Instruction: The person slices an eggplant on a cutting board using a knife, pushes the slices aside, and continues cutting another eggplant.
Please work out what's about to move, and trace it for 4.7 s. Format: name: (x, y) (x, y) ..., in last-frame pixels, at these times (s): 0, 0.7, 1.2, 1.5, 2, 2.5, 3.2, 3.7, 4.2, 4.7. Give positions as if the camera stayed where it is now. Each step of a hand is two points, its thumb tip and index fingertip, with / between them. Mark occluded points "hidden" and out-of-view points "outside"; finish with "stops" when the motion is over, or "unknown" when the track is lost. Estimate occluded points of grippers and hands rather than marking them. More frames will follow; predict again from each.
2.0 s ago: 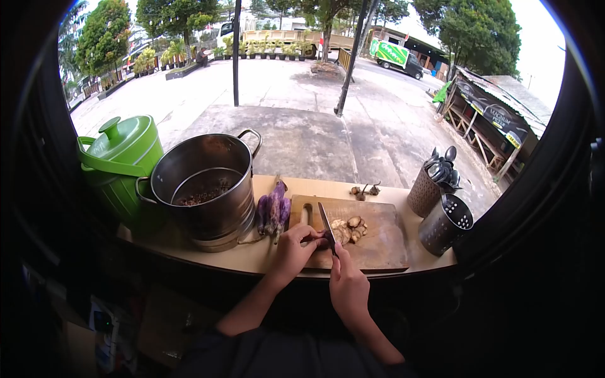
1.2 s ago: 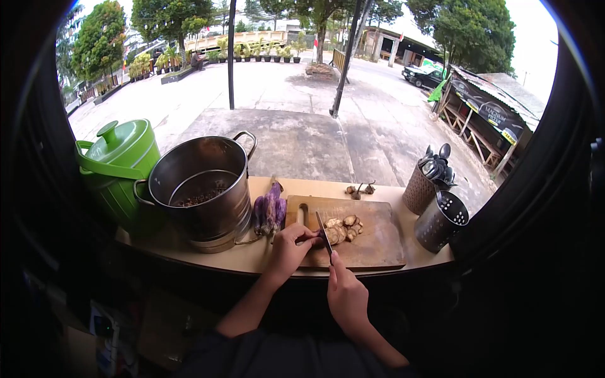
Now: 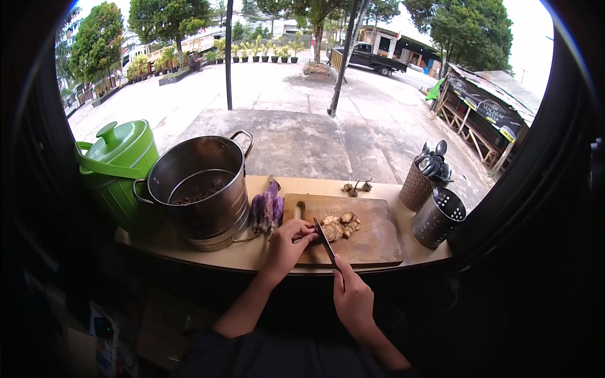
black-handled kitchen knife: (329, 249) (328, 243) (320, 232) (324, 239) (325, 244) (322, 239) (326, 251) (321, 239) (323, 243) (328, 253)
right hand: (336, 275)/(338, 259) (337, 267)/(336, 251) (326, 253)/(328, 239) (328, 262)/(330, 249) (329, 269)/(331, 253) (326, 262)/(327, 246) (329, 270)/(332, 257) (325, 260)/(326, 245) (329, 260)/(331, 245) (334, 272)/(335, 257)

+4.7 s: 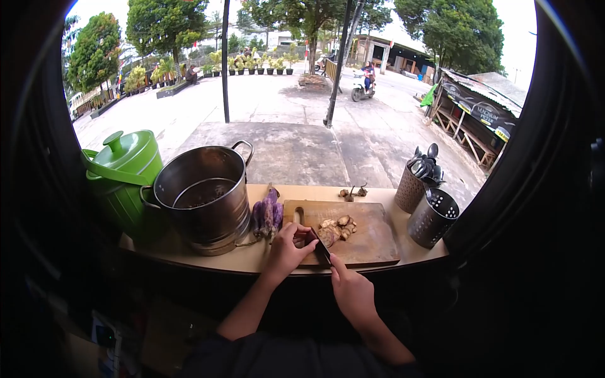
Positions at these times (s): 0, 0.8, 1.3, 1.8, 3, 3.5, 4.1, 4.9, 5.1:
black-handled kitchen knife: (326, 253) (324, 237) (339, 255) (347, 247) (333, 263) (330, 259) (322, 247) (319, 242) (323, 250)
left hand: (315, 241)/(308, 232) (310, 244)/(303, 229) (309, 245)/(305, 228) (306, 242)/(304, 226) (315, 249)/(311, 242) stops
right hand: (333, 272)/(334, 257) (329, 251)/(332, 238) (345, 272)/(350, 259) (353, 260)/(356, 248) (339, 273)/(339, 258) (339, 270)/(338, 258) (326, 256)/(325, 242) (330, 265)/(329, 253) (332, 264)/(332, 253)

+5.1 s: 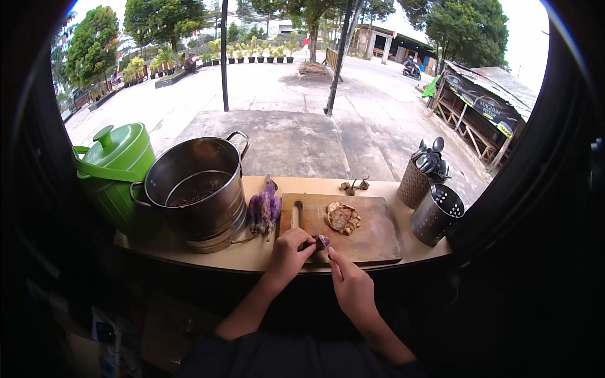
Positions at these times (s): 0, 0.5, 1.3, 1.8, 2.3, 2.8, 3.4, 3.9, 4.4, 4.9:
black-handled kitchen knife: (323, 249) (322, 246) (331, 258) (338, 258) (335, 252) (342, 251) (377, 265) (358, 264) (358, 260) (346, 258)
right hand: (332, 263)/(332, 251) (330, 261)/(329, 250) (338, 270)/(340, 261) (346, 272)/(346, 263) (340, 269)/(343, 254) (345, 270)/(349, 254) (389, 278)/(388, 277) (368, 279)/(371, 268) (365, 275)/(363, 257) (358, 279)/(354, 264)

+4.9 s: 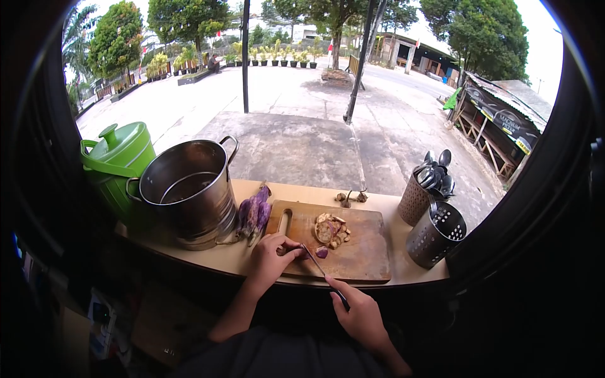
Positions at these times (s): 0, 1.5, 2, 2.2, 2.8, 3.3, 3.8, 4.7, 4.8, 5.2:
black-handled kitchen knife: (323, 273) (305, 245) (303, 244) (302, 245) (315, 265) (315, 263) (307, 253) stops
right hand: (333, 297)/(330, 280) (314, 269)/(313, 251) (313, 269)/(310, 253) (311, 270)/(308, 252) (325, 287)/(323, 268) (323, 285)/(321, 265) (314, 282)/(313, 261) (311, 275)/(311, 254) (313, 276)/(313, 255) (314, 278)/(313, 259)

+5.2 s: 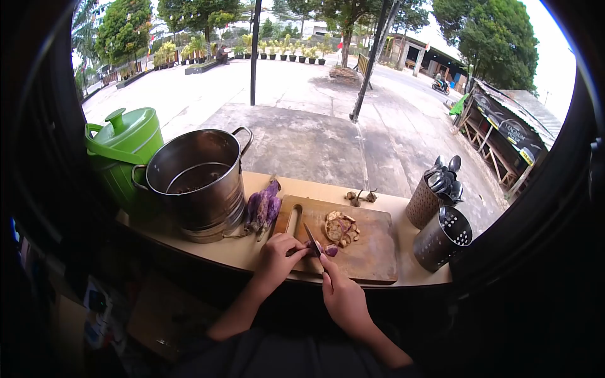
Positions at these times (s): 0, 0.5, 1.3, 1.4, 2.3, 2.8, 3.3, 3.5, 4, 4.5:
right hand: (324, 276)/(324, 257) (320, 269)/(319, 250) (325, 270)/(323, 250) (321, 262)/(319, 241) (319, 263)/(319, 242) (322, 266)/(321, 245) (325, 275)/(324, 255) (322, 267)/(321, 246) (324, 278)/(324, 256) (326, 286)/(323, 263)

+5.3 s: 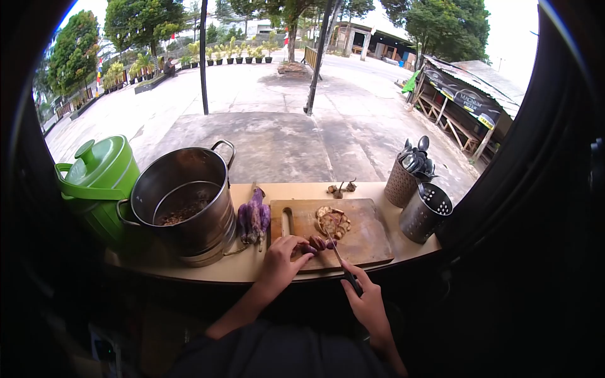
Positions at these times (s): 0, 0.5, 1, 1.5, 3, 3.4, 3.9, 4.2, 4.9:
black-handled kitchen knife: (341, 263) (342, 268) (337, 270) (346, 272) (373, 254) (379, 247) (367, 238) (363, 242) (361, 254)
small purple eggplant: (306, 249) (309, 250) (308, 248) (309, 248) (332, 185) (331, 192) stops
left hand: (310, 257)/(305, 244) (316, 256)/(318, 232) (315, 258)/(316, 237) (311, 257)/(310, 236) (339, 188)/(333, 181) (334, 191)/(328, 186) (322, 212)/(310, 211) (326, 233)/(311, 225) (325, 228)/(319, 223)
right hand: (344, 281)/(346, 262) (346, 293)/(351, 275) (340, 297)/(343, 278) (348, 285)/(351, 267) (374, 271)/(376, 255) (381, 265)/(382, 249) (371, 256)/(370, 239) (369, 261)/(368, 243) (366, 265)/(363, 250)

